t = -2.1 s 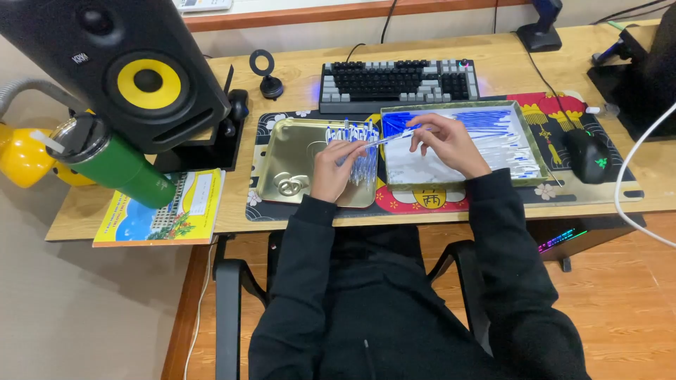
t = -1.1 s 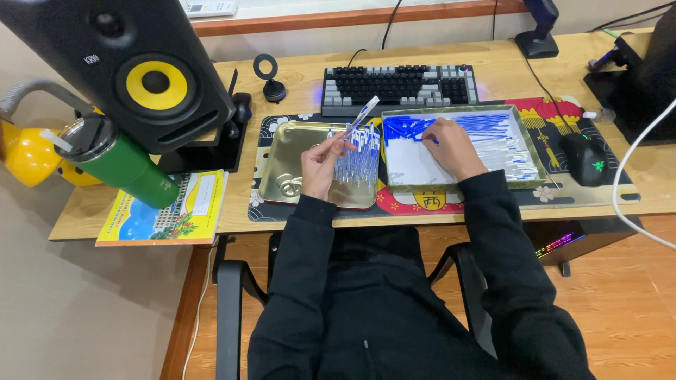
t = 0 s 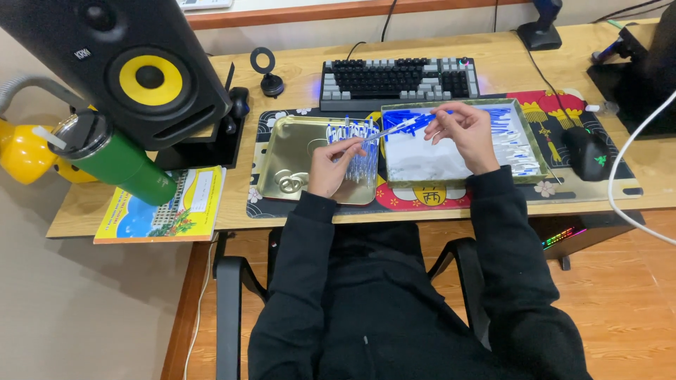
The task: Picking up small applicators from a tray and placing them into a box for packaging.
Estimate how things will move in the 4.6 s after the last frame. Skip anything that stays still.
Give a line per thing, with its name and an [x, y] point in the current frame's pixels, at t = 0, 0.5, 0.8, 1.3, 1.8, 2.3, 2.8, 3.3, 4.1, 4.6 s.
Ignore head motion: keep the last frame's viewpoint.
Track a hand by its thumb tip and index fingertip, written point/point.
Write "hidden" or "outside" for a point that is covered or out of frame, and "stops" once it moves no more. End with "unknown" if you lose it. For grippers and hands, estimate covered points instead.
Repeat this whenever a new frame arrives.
blue pen clicker piece: [439, 116] [438, 116] [430, 118] [427, 118] [427, 121] [425, 118] [423, 121] [423, 118] [420, 130] [420, 139]
left hand: [359, 146]/[364, 137] [360, 145]/[363, 137] [359, 146]/[364, 137] [359, 145]/[364, 137] [359, 146]/[364, 138] [360, 147]/[364, 138] [357, 145]/[364, 137] [359, 146]/[363, 137] [355, 143]/[364, 150] [349, 136]/[352, 165]
right hand: [438, 111]/[431, 108] [453, 102]/[440, 110] [440, 110]/[437, 107] [436, 112]/[434, 106] [435, 115]/[431, 110] [436, 114]/[428, 110] [435, 116]/[426, 113] [436, 115]/[427, 111] [427, 125]/[418, 136] [421, 132]/[434, 162]

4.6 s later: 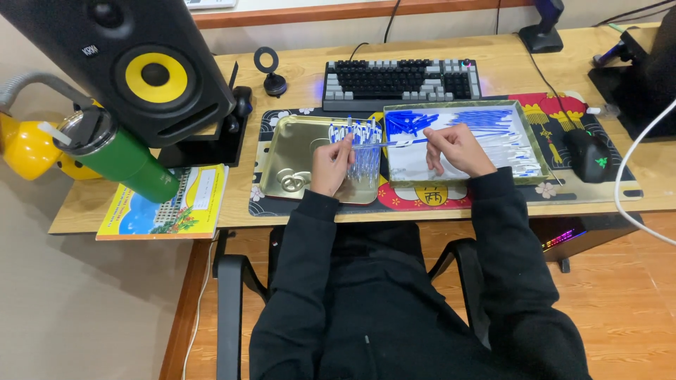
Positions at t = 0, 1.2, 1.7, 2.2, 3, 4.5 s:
clear pen barrel with white end: [384, 144] [385, 156] [383, 154] [381, 151] [340, 146] hidden
blue pen clicker piece: [421, 138] [422, 154] [417, 150] [416, 147] hidden hidden
left hand: [351, 135]/[354, 164] [368, 151]/[375, 160] [370, 151]/[377, 158] [367, 148]/[372, 151] [340, 137]/[342, 158] [346, 142]/[351, 166]
right hand: [423, 131]/[436, 162] [428, 152]/[411, 148] [427, 146]/[409, 144] [415, 152]/[406, 143] [419, 138]/[408, 128] [464, 142]/[462, 139]

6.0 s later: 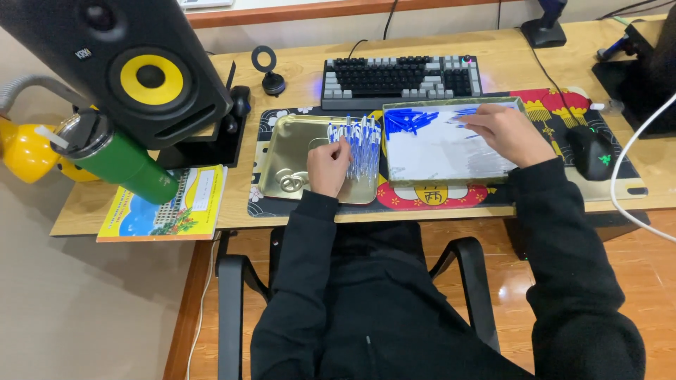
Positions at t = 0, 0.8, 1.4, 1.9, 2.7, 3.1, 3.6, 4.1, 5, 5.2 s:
clear pen barrel with white end: hidden [387, 149] [373, 135] stops
left hand: [344, 139]/[351, 162] [369, 152]/[373, 147] [356, 141]/[358, 136] stops
right hand: [469, 127]/[462, 123] [392, 157]/[386, 146] [403, 173]/[399, 166] [405, 173]/[403, 169] [402, 181]/[400, 173] [404, 178]/[402, 172] [404, 177]/[403, 172] [405, 168]/[399, 162] [412, 142]/[407, 134] [419, 133]/[416, 127]

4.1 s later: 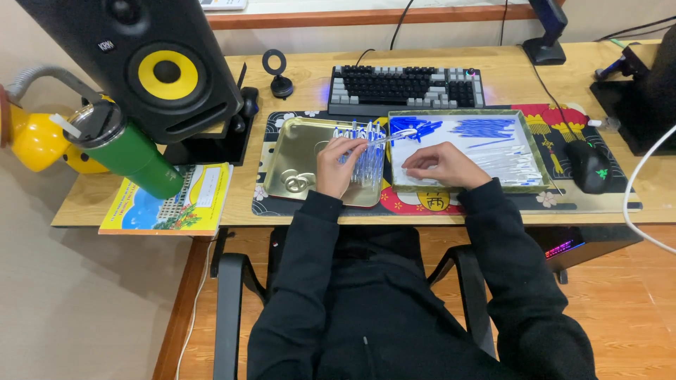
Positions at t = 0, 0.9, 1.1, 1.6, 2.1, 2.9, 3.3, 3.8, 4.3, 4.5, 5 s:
right hand: [410, 173]/[403, 167] [418, 147]/[413, 139] [425, 138]/[422, 132] [425, 139]/[421, 133] [426, 140]/[419, 133] [421, 147]/[415, 139] [420, 149]/[413, 139] [426, 138]/[418, 131] [419, 146]/[415, 135] stops

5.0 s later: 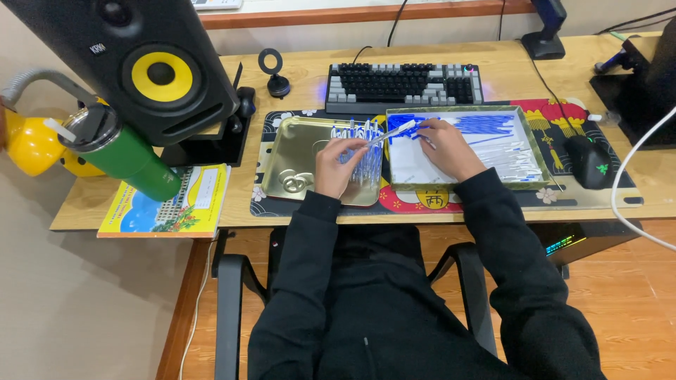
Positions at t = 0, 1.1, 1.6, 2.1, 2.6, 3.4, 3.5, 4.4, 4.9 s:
clear pen barrel with white end: [383, 136] [384, 135] [382, 137] [350, 117] [374, 127] [374, 127] [374, 126] [377, 131] [379, 135]
thin blue ink refill: hidden hidden hidden hidden hidden [473, 123] [467, 122] [471, 95] [446, 100]
left hand: [367, 150]/[366, 143] [366, 149]/[365, 142] [364, 147]/[366, 141] [353, 137]/[351, 136] [361, 143]/[359, 142] [361, 142]/[360, 142] [361, 143]/[360, 142] [365, 146]/[362, 144] [365, 148]/[361, 144]
right hand: [422, 142]/[417, 134] [481, 143]/[481, 135] [479, 147]/[479, 144] [475, 149]/[481, 142] [474, 150]/[483, 142] [462, 128]/[463, 121] [461, 124]/[457, 118] [468, 93]/[458, 99] [439, 99]/[428, 105]

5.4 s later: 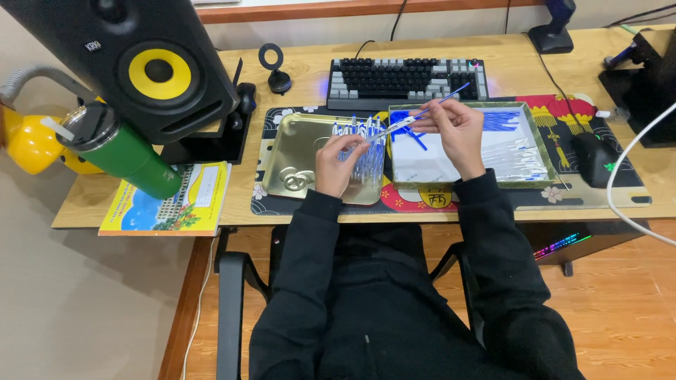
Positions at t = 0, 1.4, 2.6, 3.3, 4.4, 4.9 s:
clear pen barrel with white end: [382, 133] [377, 127] [384, 138] [385, 143] [389, 145] [388, 149]
blue pen clicker piece: hidden [432, 137] [435, 122] [423, 134] [424, 137] [419, 145]
right hand: [433, 102]/[423, 107] [420, 137]/[424, 135] [442, 119]/[433, 120] [434, 123]/[427, 125] [425, 128]/[416, 143] [428, 142]/[411, 138]

